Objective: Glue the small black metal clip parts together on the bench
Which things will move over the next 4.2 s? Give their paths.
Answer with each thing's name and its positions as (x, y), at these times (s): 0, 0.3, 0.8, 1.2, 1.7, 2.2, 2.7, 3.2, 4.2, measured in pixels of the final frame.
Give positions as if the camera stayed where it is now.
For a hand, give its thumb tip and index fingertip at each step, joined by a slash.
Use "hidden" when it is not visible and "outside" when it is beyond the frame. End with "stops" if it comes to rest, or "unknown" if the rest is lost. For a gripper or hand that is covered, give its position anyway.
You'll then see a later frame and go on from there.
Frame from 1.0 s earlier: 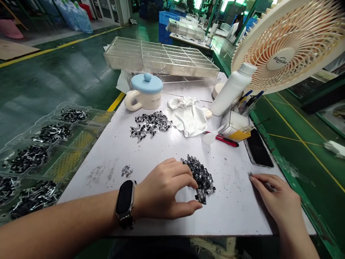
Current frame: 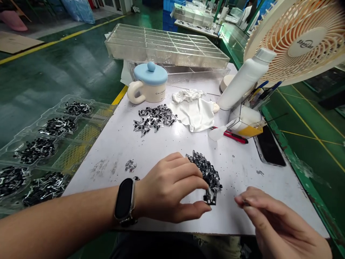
black metal clip frame: (210, 197) (212, 198) (213, 199) (213, 200) (213, 200) (212, 201) (212, 205) (218, 210) (219, 201)
tiny metal clip piece: (240, 202) (223, 200) (220, 199) (220, 200) (220, 200) (220, 200) (218, 203) hidden hidden
left hand: (212, 207)/(206, 189) (211, 208)/(211, 191) (210, 208)/(211, 193) (211, 211)/(210, 193) (211, 212)/(209, 192) (211, 213)/(209, 192) (211, 213)/(208, 194) (214, 222)/(211, 199) (217, 215)/(208, 191)
right hand: (245, 209)/(249, 202) (226, 204)/(226, 200) (223, 202)/(223, 199) (223, 201)/(224, 200) (222, 201)/(223, 201) (221, 202)/(223, 201) (217, 206)/(220, 207) (223, 215)/(228, 200) (230, 213)/(234, 193)

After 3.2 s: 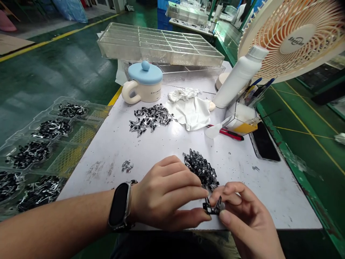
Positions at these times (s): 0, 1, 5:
black metal clip frame: (213, 206) (214, 197) (200, 181)
thin black rod: (265, 116) (265, 116) (285, 114)
left hand: (210, 219)/(206, 196) (213, 211)/(203, 188) (207, 189)/(198, 179)
right hand: (219, 211)/(224, 196) (225, 209)/(229, 189) (308, 114)/(334, 98)

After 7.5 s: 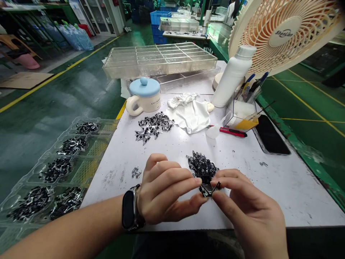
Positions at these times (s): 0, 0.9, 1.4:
left hand: (203, 193)/(198, 181) (203, 192)/(197, 182) (209, 200)/(205, 184)
right hand: (213, 190)/(214, 187) (212, 192)/(213, 180) (219, 197)/(220, 182)

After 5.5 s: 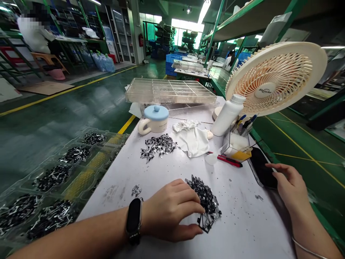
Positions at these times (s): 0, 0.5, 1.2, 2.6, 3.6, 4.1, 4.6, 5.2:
black metal clip frame: (206, 222) (206, 222) (207, 220) (205, 217) (205, 214) (205, 213) (206, 214) outside
left hand: (204, 232)/(205, 213) (204, 232)/(203, 213) (206, 234)/(204, 209) (203, 226)/(202, 208) (205, 225)/(201, 204) (205, 223)/(201, 203) (205, 225)/(201, 205) outside

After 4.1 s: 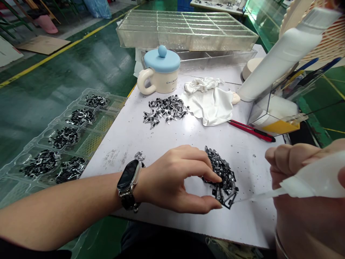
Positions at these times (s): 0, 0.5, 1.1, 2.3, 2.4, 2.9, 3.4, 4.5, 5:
black metal clip frame: (224, 196) (225, 196) (223, 254) (222, 217) (221, 216) (218, 212) (217, 214) (224, 223) (221, 220)
tiny metal clip piece: hidden hidden hidden (242, 222) (230, 219) (222, 209) (221, 212) hidden hidden
left hand: (222, 207)/(219, 183) (222, 209)/(219, 185) outside/(228, 243) (221, 224)/(217, 205) (221, 221)/(215, 204) (220, 218)/(209, 203) (223, 224)/(209, 205) (228, 230)/(217, 208) (229, 233)/(216, 210)

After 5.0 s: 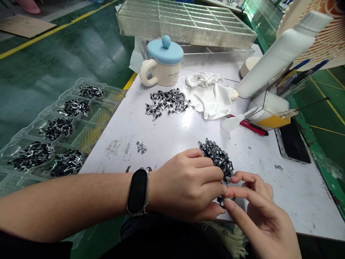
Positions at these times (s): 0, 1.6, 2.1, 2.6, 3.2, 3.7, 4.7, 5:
black metal clip frame: (222, 201) (221, 186) (221, 185) (221, 183) (222, 183) (222, 179) (228, 187) (227, 187)
thin black rod: (294, 112) hidden hidden outside (296, 109) stops
tiny metal clip piece: hidden hidden hidden (294, 166) (289, 162) (269, 168) (239, 186) (236, 184)
left hand: (230, 209)/(218, 192) (221, 195)/(211, 180) (221, 194)/(211, 180) (217, 188)/(215, 178) (218, 187)/(215, 177) (219, 185)/(215, 174) (226, 194)/(222, 178) (228, 196)/(221, 180)

